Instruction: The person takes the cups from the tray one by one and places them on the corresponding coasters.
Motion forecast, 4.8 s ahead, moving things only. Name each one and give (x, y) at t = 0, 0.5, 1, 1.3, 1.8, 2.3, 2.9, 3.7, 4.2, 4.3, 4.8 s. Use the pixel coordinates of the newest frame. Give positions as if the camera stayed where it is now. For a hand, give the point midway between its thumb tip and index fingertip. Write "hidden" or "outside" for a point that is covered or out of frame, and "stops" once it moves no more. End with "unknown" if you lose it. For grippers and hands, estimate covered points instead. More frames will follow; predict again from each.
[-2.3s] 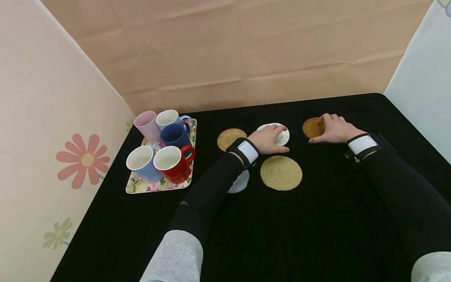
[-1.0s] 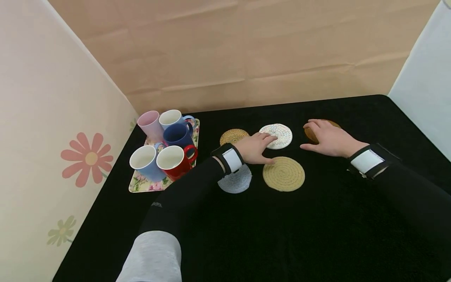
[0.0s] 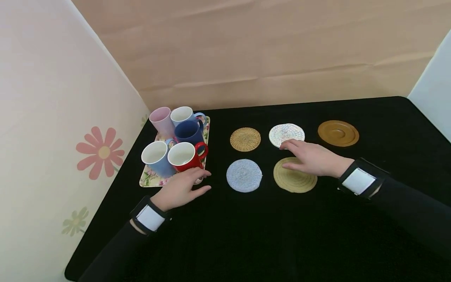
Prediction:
red mug: (185, 159) (185, 159) (185, 159) (185, 159) (185, 161) (184, 164) (185, 162) (214, 146) (233, 130) (236, 129) (242, 128)
left hand: (213, 184) (186, 187) (181, 189) stops
right hand: (287, 158) (276, 162) (231, 152) (207, 145) (201, 148) (202, 160) (206, 160) (236, 147) (251, 137) stops

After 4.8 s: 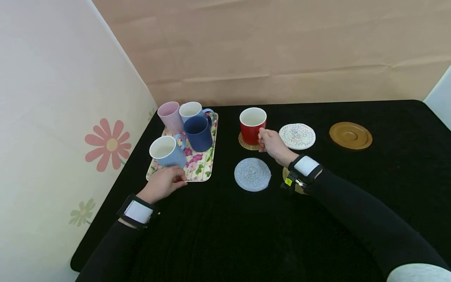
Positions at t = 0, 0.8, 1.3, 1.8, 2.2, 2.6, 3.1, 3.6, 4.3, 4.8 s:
left hand: (188, 186) (188, 186) (188, 185) (188, 186) (188, 185) (205, 175) (224, 122) (217, 115) (222, 120) (224, 139)
right hand: (264, 134) (257, 142) (251, 141) (252, 141) (254, 140) (275, 140) (311, 147) (327, 151) (336, 153) (335, 155)

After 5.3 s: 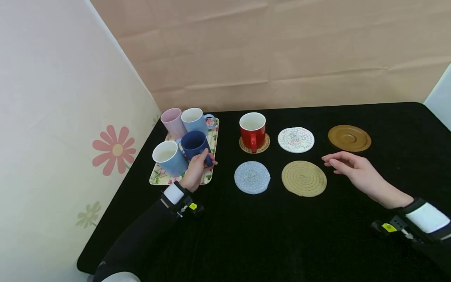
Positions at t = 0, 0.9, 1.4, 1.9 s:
dark blue mug: (196, 146) (196, 145) (203, 126) (231, 107)
left hand: (213, 154) (201, 156) (208, 143) (235, 129)
right hand: (336, 159) (338, 161) (330, 144) (314, 138)

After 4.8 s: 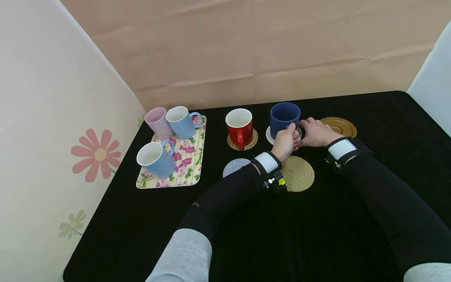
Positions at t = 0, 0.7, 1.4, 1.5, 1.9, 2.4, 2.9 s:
left hand: (300, 131) (303, 133) (256, 163) (246, 161) (205, 127) (202, 115) (206, 116)
right hand: (303, 134) (302, 135) (316, 150) (319, 151) (325, 156) (326, 161) (326, 161)

